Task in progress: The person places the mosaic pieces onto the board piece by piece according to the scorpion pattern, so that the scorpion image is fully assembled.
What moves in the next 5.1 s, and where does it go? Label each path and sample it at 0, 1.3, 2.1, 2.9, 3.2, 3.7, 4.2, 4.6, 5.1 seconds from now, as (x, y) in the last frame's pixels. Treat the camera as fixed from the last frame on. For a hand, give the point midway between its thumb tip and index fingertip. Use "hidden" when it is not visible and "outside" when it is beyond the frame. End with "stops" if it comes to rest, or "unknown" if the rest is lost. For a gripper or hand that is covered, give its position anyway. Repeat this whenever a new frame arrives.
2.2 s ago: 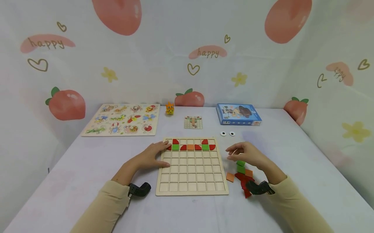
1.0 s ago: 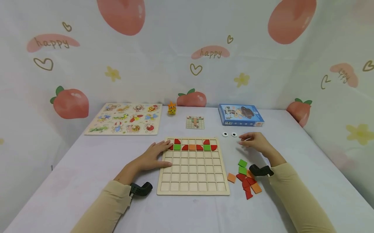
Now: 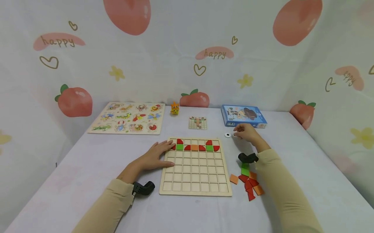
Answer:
white round eye piece: (236, 134) (200, 142) stops
white round eye piece: (228, 135) (228, 135) (228, 135) (228, 135) (228, 135) (228, 136) (220, 135) (208, 137) (196, 138)
right hand: (233, 133) (197, 140) (201, 137) (227, 131) (228, 135) (227, 134) (218, 132) (208, 133) (194, 134)

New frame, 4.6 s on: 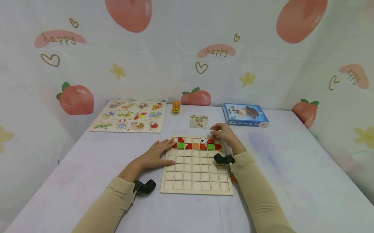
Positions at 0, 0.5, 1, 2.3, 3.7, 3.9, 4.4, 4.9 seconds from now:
white round eye piece: (210, 135) (197, 137) (190, 139) stops
right hand: (209, 131) (195, 133) (187, 136) (186, 139) (218, 146) (224, 149) (237, 158) (243, 165)

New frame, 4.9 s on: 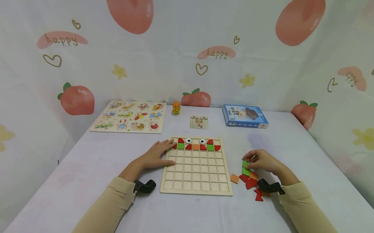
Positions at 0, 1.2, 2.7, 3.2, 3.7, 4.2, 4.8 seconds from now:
green square tile: (246, 164) (242, 163) (204, 153) stops
right hand: (243, 166) (240, 162) (203, 152) (202, 153) (208, 150) (224, 156) (239, 169)

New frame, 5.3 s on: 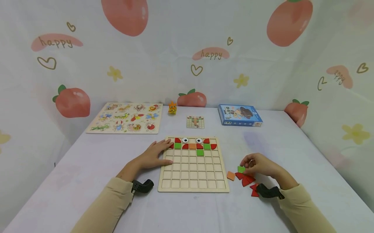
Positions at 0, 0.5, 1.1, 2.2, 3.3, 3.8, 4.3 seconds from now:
green square tile: (241, 169) (242, 169) (230, 159) (207, 152) (186, 151) stops
right hand: (241, 171) (241, 171) (229, 160) (205, 153) (184, 151) (184, 151) (187, 150)

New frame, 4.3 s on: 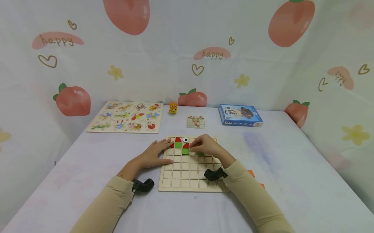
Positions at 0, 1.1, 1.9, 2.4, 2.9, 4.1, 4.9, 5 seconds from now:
red quarter-circle tile: (240, 176) (240, 176) (239, 176) (239, 176) (240, 175) (212, 162) (201, 159) (200, 159)
right hand: (187, 150) (220, 163) (235, 175) (237, 178) (237, 178) (212, 161) (201, 158) (201, 158)

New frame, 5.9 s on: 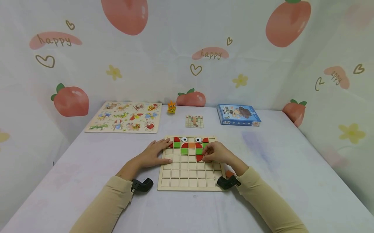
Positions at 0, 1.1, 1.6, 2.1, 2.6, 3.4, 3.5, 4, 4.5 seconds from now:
red quarter-circle tile: (244, 183) (244, 183) (244, 183) (244, 184) (243, 183) (239, 177) (237, 175) (222, 161) (209, 156)
right hand: (201, 159) (225, 165) (237, 175) (241, 183) (241, 185) (236, 182) (235, 179) (219, 167) (204, 161)

